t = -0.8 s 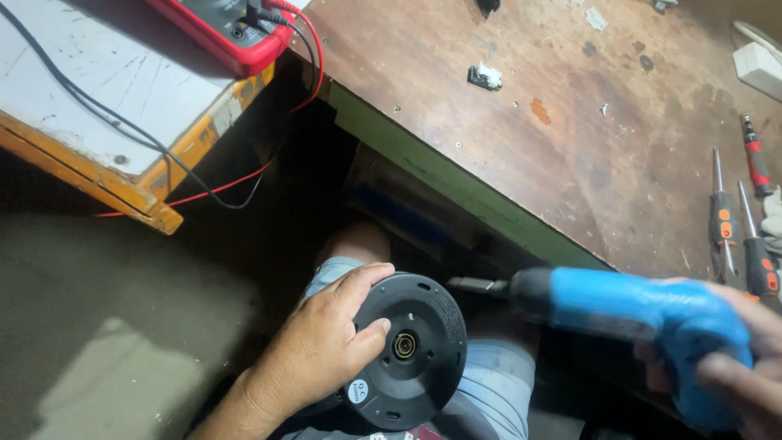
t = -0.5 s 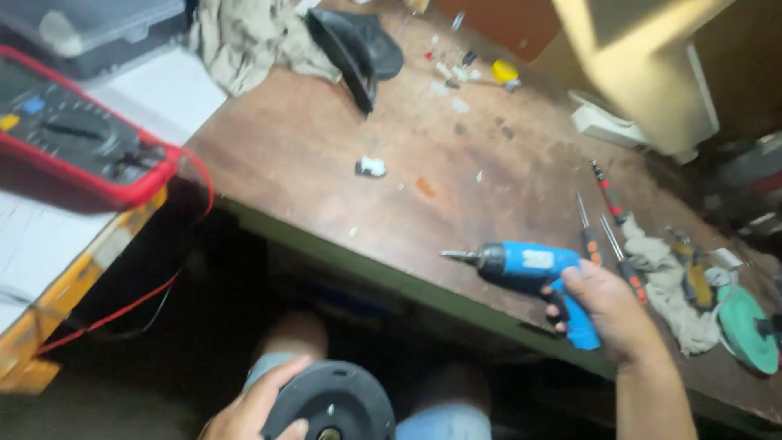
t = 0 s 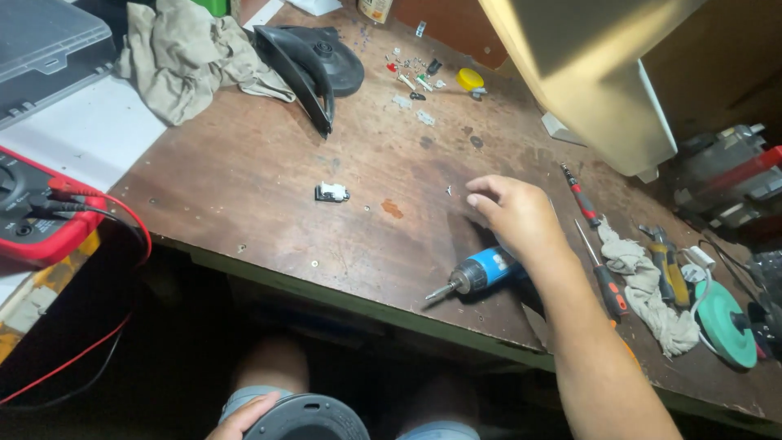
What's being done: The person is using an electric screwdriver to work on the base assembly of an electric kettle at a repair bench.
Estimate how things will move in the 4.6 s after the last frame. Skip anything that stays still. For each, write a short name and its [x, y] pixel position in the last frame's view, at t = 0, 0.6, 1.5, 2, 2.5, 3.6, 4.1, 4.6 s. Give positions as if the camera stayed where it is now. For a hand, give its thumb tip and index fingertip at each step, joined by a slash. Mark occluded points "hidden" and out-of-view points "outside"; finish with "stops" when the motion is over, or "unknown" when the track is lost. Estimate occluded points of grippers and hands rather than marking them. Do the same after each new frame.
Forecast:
blue electric screwdriver: [491, 266] [491, 266] [491, 266] [491, 266] [491, 266] [521, 259] [524, 375] outside
black electric kettle with round base: [308, 424] outside outside outside outside outside outside outside
small silver screw: [448, 191] [452, 192] hidden hidden hidden hidden outside outside
left hand: [275, 437]/[275, 395] outside/[264, 391] outside/[278, 404] outside/[275, 407] outside/[276, 410] outside/[283, 420] outside/[283, 405] outside/[281, 412]
right hand: [475, 204]/[469, 192] [456, 194]/[459, 197] outside outside outside [518, 288]/[534, 278] unknown

